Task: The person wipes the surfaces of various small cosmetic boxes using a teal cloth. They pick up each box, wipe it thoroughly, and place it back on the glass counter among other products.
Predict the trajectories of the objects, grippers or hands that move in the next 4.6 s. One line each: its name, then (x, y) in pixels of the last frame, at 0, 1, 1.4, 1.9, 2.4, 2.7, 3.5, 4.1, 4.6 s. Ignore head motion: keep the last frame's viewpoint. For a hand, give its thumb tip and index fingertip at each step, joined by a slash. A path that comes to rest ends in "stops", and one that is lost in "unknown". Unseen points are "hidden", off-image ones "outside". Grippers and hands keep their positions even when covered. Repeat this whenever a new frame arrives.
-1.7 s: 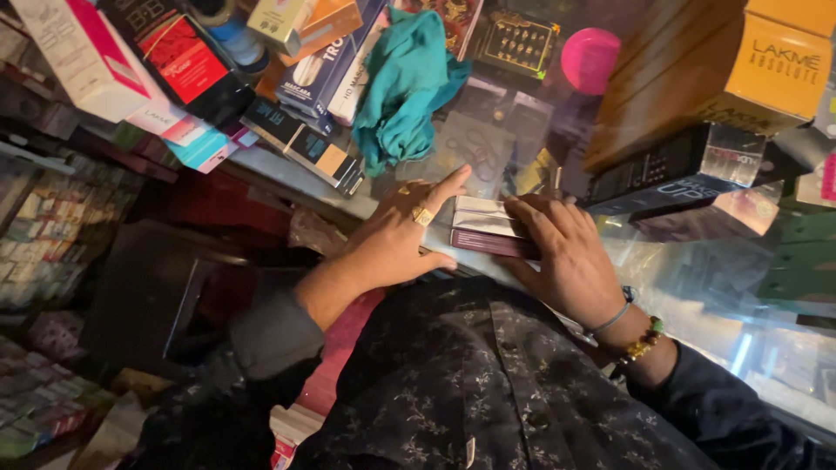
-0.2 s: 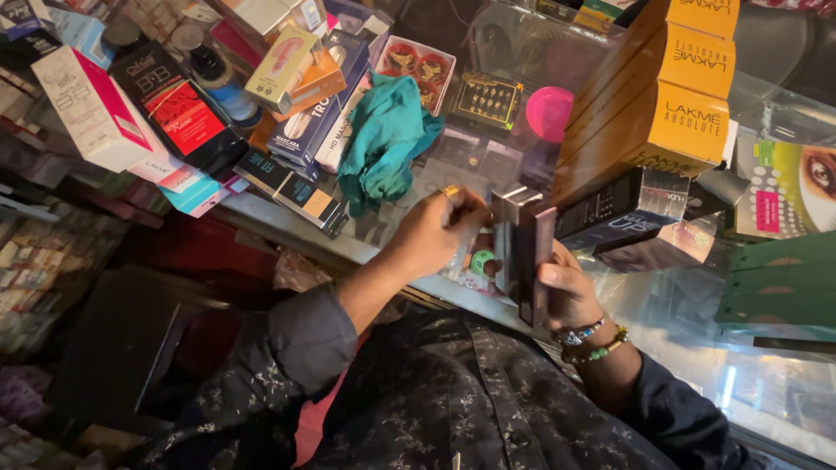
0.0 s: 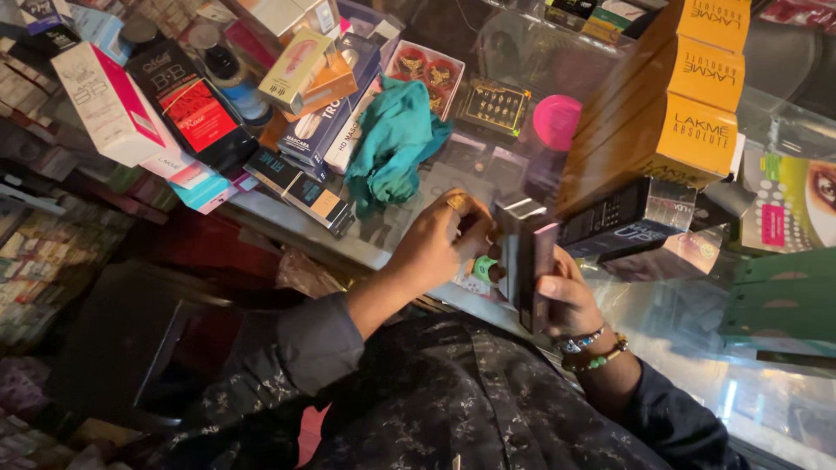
bunch of slim maroon and silver boxes: (526, 261) (510, 260) (491, 275) (482, 256) (509, 259) (536, 246) (558, 189) (573, 187) (573, 187)
teal cloth: (393, 141) (393, 141) (393, 141) (393, 141) (393, 141) (393, 141) (393, 141) (402, 119) (501, 233)
left hand: (486, 227)/(482, 220) (466, 248)/(462, 184) (477, 297)/(493, 234) (451, 255)/(451, 225) (463, 260)/(468, 230) (509, 286)/(514, 210) (528, 222)/(540, 163) (422, 192)/(415, 141) (446, 259)/(447, 244)
right hand: (547, 282)/(506, 236) (500, 290)/(519, 234) (493, 309)/(504, 243) (506, 309)/(520, 218) (499, 295)/(510, 262) (511, 282)/(539, 255) (509, 288)/(530, 256) (486, 282)/(493, 247) (530, 219)/(513, 202)

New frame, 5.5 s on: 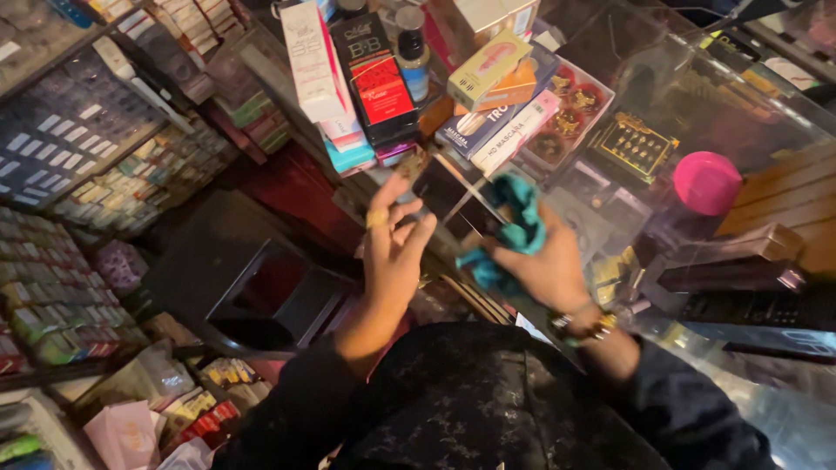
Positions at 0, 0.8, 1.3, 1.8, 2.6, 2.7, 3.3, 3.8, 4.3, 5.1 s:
teal cloth: (513, 232) (638, 321) (631, 329) (636, 330) (627, 310) (627, 310) (614, 310) (649, 324) (600, 340) (644, 254)
black Fit Me box: (451, 193) (618, 235) (603, 274) (596, 282) (598, 258) (599, 258) (582, 263) (613, 260) (622, 263) (572, 348)
black Fit Me box: (470, 222) (623, 287) (597, 309) hidden hidden hidden hidden hidden (565, 250) (565, 250)
left hand: (429, 217)/(399, 179) (577, 276)/(578, 257) (547, 295)/(542, 291) (510, 178)/(522, 181) (523, 187)/(522, 182) (521, 187)/(517, 181) (543, 272)/(581, 200) (570, 251)/(592, 199) (567, 302)/(602, 308) (545, 306)/(558, 307)
right hand: (492, 247)/(505, 205) (581, 310)/(609, 280) (574, 328)/(616, 288) (582, 325)/(623, 313) (579, 306)/(618, 303) (581, 307)/(616, 301) (569, 313)/(613, 287) (588, 315)/(639, 299) (588, 370)/(651, 278) (624, 241)/(651, 188)

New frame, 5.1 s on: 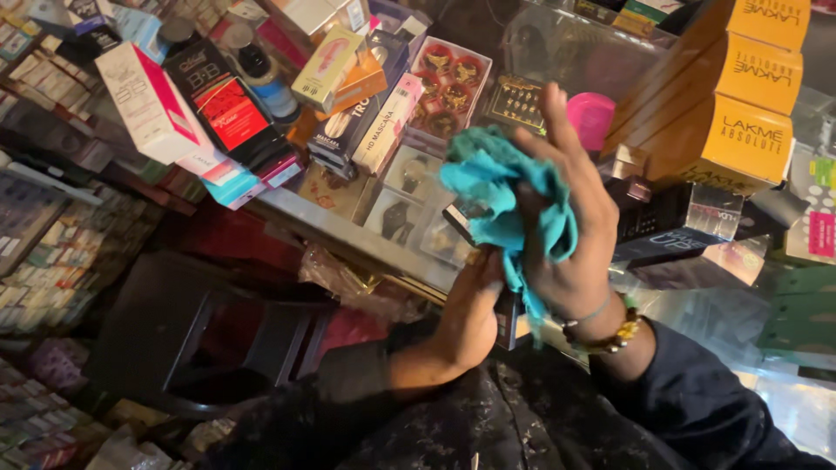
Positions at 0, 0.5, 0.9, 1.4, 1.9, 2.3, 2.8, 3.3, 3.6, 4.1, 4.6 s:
teal cloth: (509, 202) (530, 322) (519, 267) (621, 213) (551, 227) (489, 217) (533, 225) (538, 250) (485, 295) (476, 292) (484, 274)
black Fit Me box: (509, 307) (463, 227) (490, 302) (517, 265) (511, 274) (478, 266) (488, 245) (498, 226) (503, 215) (503, 219) (494, 202)
left hand: (486, 274)/(501, 271) (442, 241)/(485, 237) (496, 283)/(512, 265) (492, 277)/(517, 237) (498, 254)/(524, 259) (470, 233)/(500, 212) (495, 249)/(516, 218) (506, 258)/(534, 254) (469, 232)/(506, 240) (474, 234)/(506, 235) (468, 207)/(493, 218)
right hand: (509, 194)/(517, 139) (551, 314)/(531, 277) (496, 254)/(511, 219) (594, 223)/(592, 201) (537, 208)/(569, 194) (509, 245)/(519, 181) (530, 239)/(542, 181) (531, 257)/(545, 201) (448, 315)/(460, 259) (446, 300)/(451, 247) (472, 288)/(453, 247)

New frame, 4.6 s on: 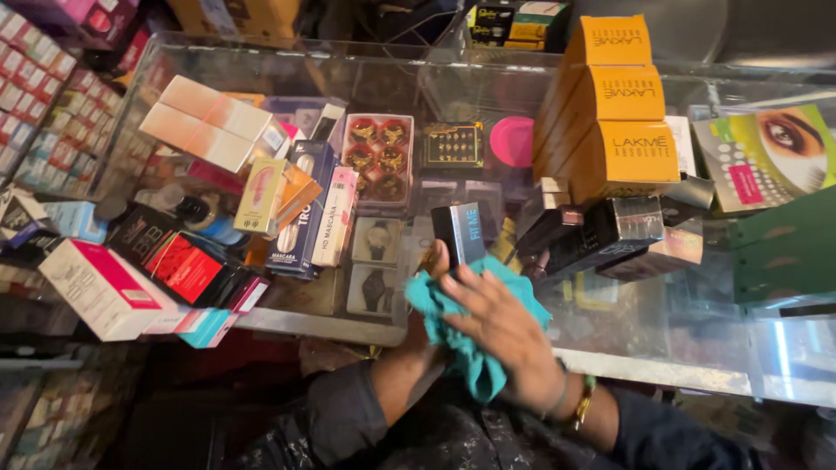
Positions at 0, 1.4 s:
teal cloth: (473, 320) (481, 266)
left hand: (438, 253)/(465, 253) (460, 251)/(491, 244)
right hand: (467, 335)/(434, 306) (458, 311)/(470, 253)

